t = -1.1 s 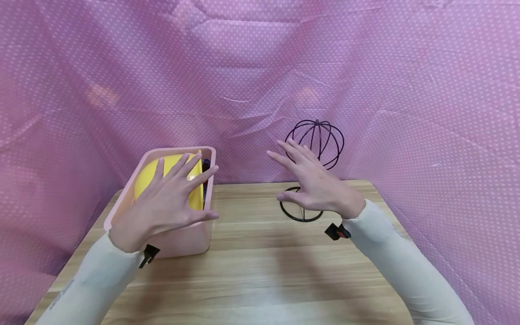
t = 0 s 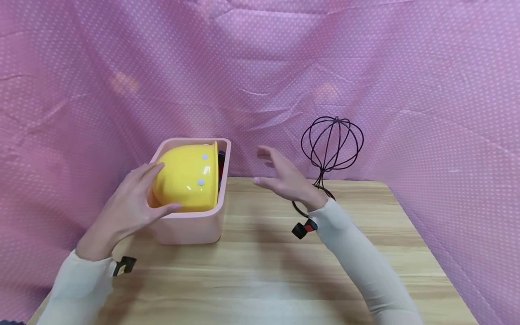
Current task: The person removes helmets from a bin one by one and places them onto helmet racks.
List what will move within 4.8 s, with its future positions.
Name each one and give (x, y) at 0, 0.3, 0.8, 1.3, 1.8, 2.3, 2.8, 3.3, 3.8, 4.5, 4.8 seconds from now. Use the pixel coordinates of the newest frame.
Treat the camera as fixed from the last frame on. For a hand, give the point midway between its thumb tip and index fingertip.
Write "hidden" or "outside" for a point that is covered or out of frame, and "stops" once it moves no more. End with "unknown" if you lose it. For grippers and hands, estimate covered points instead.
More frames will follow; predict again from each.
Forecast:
yellow hard hat: (187, 178) (187, 178) (187, 178) (185, 180) (184, 180) (185, 179) (185, 179) (187, 177) (188, 173) (189, 168) (190, 166)
left hand: (169, 185) (161, 187) (151, 192) (146, 198) (146, 199) stops
right hand: (251, 164) (237, 167) (220, 173) (207, 179) (200, 186) (200, 185) (204, 176) (208, 175) (213, 173) (217, 169) (219, 166)

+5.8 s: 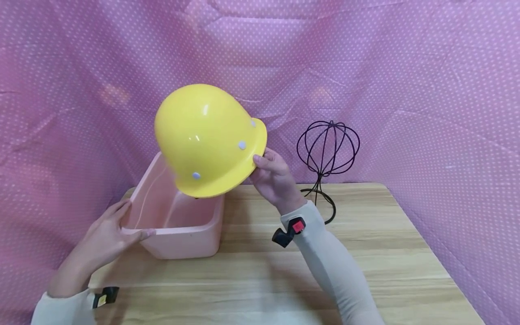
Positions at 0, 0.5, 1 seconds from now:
yellow hard hat: (209, 141) (243, 117) (275, 106)
right hand: (244, 150) (279, 133) (308, 124)

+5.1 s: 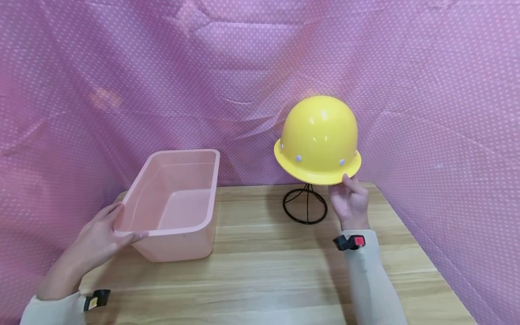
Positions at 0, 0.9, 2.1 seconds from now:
right hand: (340, 163) (341, 168) (358, 174)

